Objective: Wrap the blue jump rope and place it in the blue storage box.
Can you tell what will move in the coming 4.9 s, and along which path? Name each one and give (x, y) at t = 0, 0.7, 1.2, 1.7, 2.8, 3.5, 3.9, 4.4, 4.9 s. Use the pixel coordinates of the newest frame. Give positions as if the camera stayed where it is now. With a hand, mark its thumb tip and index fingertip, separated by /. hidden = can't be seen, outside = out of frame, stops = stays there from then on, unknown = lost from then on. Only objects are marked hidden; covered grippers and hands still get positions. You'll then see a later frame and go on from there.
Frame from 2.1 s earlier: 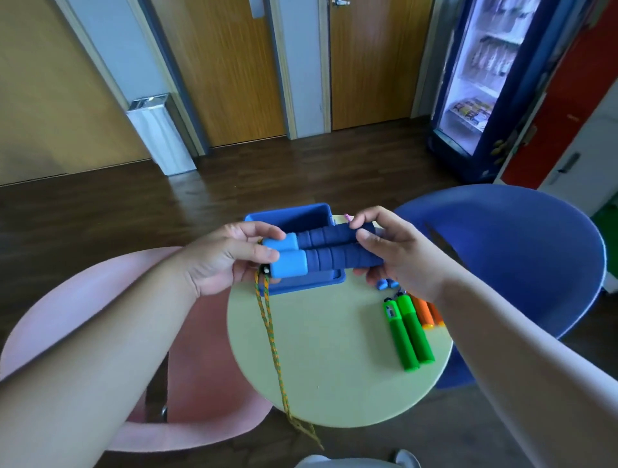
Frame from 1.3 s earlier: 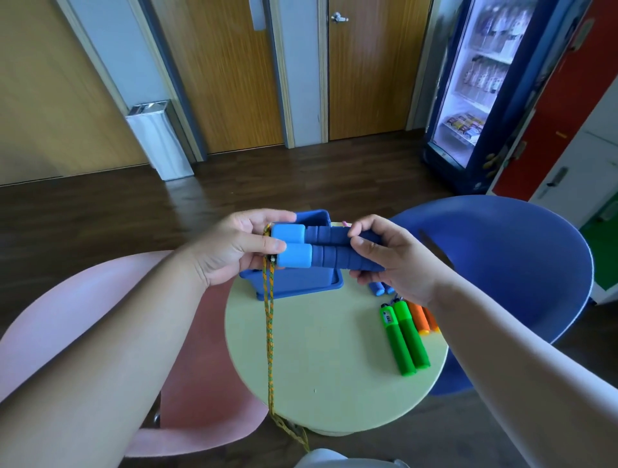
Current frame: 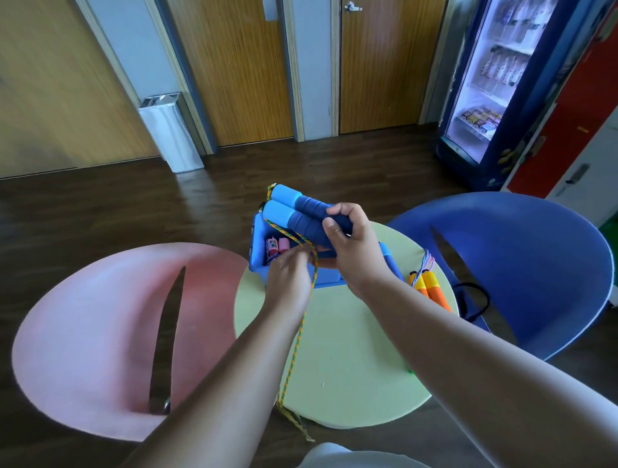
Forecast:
blue jump rope with yellow-green cord: (305, 218) (297, 227) (300, 245) (314, 258) (338, 215) (325, 255) (330, 237) (351, 252) (341, 245)
left hand: (306, 249)/(315, 263) (315, 253)/(314, 257) (258, 215)/(256, 213) (285, 235)/(282, 237) (415, 327)/(414, 328) (348, 201)/(334, 205) (362, 189)/(352, 194) (319, 169)/(328, 155) (340, 173)/(343, 167)
right hand: (328, 222)/(327, 216) (318, 225)/(315, 225) (327, 234)/(324, 236) (351, 264)/(355, 252) (362, 215)/(378, 216) (340, 255)/(372, 246) (360, 234)/(354, 219) (376, 241)/(375, 235) (378, 229)/(379, 222)

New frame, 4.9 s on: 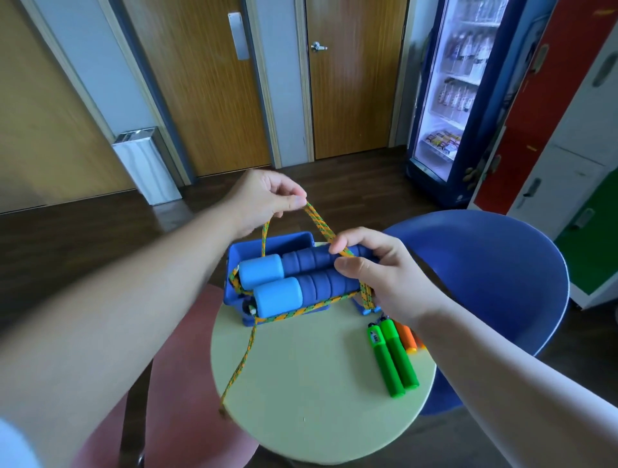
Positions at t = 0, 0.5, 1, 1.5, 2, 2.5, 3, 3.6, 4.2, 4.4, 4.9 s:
blue jump rope with yellow-green cord: (305, 276) (321, 214) (302, 274) (315, 263) (316, 292) (322, 250) (333, 240) (327, 260) (326, 280) (337, 269) (343, 210)
left hand: (303, 205)/(305, 200) (364, 282)/(366, 309) (330, 205)/(318, 227) (344, 204)/(330, 226) (325, 234)/(313, 241) (293, 257)/(289, 260) (381, 274)/(371, 308) (353, 204)/(344, 231) (336, 195)/(337, 179) (318, 204)/(311, 200) (329, 307)/(327, 337)
right hand: (335, 260)/(335, 254) (340, 214)/(341, 206) (314, 268)/(322, 257) (344, 256)/(338, 231) (348, 281)/(340, 268) (360, 248)/(358, 233) (360, 239)/(357, 225) (347, 244)/(358, 239) (353, 265)/(353, 263) (369, 254)/(369, 252) (377, 204)/(377, 199)

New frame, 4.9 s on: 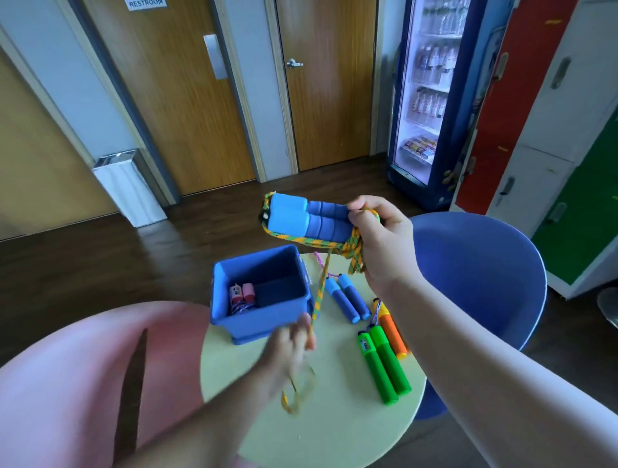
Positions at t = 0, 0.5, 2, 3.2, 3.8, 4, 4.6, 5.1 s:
blue jump rope with yellow-green cord: (319, 222) (343, 265) (319, 250) (309, 296) (280, 299) (282, 302) (284, 307) (282, 315)
left hand: (314, 319)/(313, 349) (348, 269)/(329, 297) (319, 300)/(327, 316) (260, 279)/(266, 284) (235, 302)/(238, 302) (236, 304)/(241, 300) (274, 286)/(299, 262) (290, 285)/(284, 284)
right hand: (350, 214)/(348, 210) (335, 265)/(329, 257) (347, 248)/(354, 240) (319, 307)/(331, 283) (297, 297)/(308, 278) (299, 297)/(308, 277) (287, 313)/(297, 284) (295, 327)/(308, 288)

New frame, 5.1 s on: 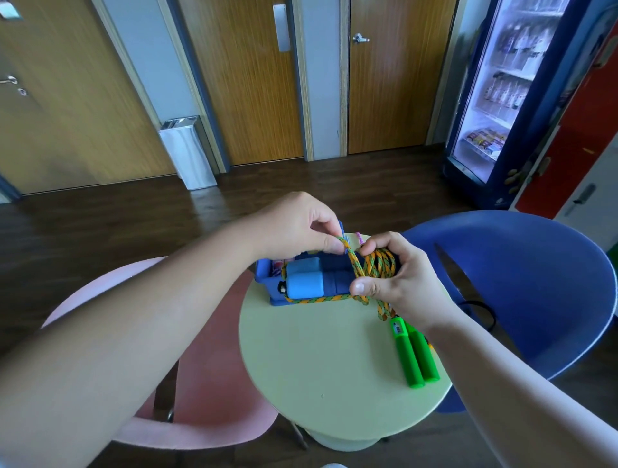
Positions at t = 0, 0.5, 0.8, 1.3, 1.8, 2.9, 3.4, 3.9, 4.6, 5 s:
blue jump rope with yellow-green cord: (334, 275) (349, 253) (338, 245) (318, 237) (316, 237) (314, 262) (315, 264) (314, 278) (311, 273) (321, 262)
left hand: (344, 250)/(339, 247) (302, 238)/(305, 231) (280, 235)/(288, 229) (276, 259)/(261, 245) (314, 265)/(325, 273) (279, 239)/(289, 254) (279, 236)/(275, 235) (281, 254)/(284, 259) (272, 247)/(278, 260) (281, 230)/(285, 242)
right hand: (346, 287)/(362, 255) (362, 260)/(383, 240) (351, 250)/(374, 233) (333, 230)/(354, 221) (328, 231)/(346, 224) (345, 242)/(337, 232) (354, 230)/(347, 251) (314, 255)/(308, 245) (343, 262)/(361, 276) (361, 261)/(371, 269)

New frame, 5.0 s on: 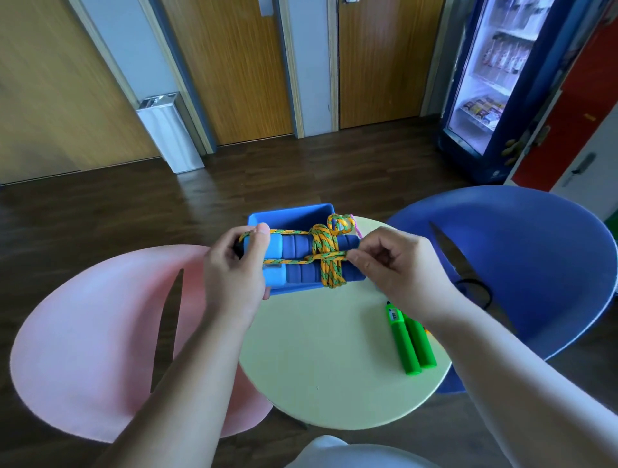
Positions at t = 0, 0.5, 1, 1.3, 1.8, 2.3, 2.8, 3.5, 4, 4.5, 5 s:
blue jump rope with yellow-green cord: (307, 258) (314, 258) (311, 255) (319, 267) (322, 271) (331, 280) (343, 288) (293, 228) (298, 246) (301, 252) (296, 254)
left hand: (261, 224)/(266, 237) (267, 233)/(274, 242) (275, 241)/(279, 238) (287, 238)/(287, 243) (289, 244)/(294, 246) (301, 254)/(303, 260) (337, 272)/(315, 264) (258, 208)/(258, 219) (255, 261)/(248, 249) (256, 261)/(250, 252) (256, 255)/(249, 248)
right hand: (351, 254)/(363, 263) (353, 250)/(349, 231) (356, 231)/(341, 239) (361, 234)/(354, 240) (351, 240)/(357, 243) (351, 256)/(352, 247) (355, 275)/(364, 270) (295, 249)/(298, 228) (297, 250)/(304, 239) (311, 260)/(305, 248) (295, 267)/(299, 248)

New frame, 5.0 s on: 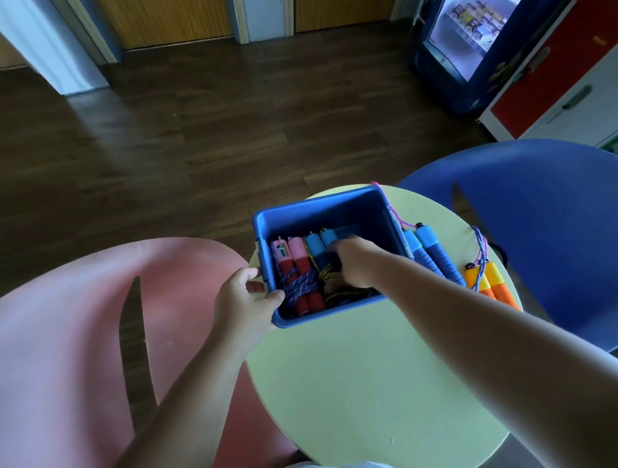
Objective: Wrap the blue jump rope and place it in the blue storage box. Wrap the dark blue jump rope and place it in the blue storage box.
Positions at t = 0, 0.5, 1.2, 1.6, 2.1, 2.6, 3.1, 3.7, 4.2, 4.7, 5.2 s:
dark blue jump rope with pink cord: (431, 255) (431, 255) (431, 255) (431, 255) (434, 259) (457, 244) (548, 253) (492, 387) (473, 313) (326, 408) (418, 314)
left hand: (290, 289)/(264, 266) (281, 298)/(262, 277) (295, 297)/(280, 280) (486, 283)/(478, 265) (436, 263)/(430, 251) (465, 250)/(462, 232) (608, 286)/(568, 226) outside/(514, 363) (474, 331)/(456, 301) (261, 422)/(265, 422) (377, 326)/(377, 319)
right hand: (334, 284)/(328, 247) (328, 278)/(323, 265) (398, 271)/(390, 258) (482, 273)/(477, 266) (451, 256)/(431, 243) (470, 248)/(457, 229) (568, 232)/(561, 211) (508, 320)/(484, 292) (522, 276)/(521, 247) (435, 361)/(398, 321) (525, 269)/(521, 219)

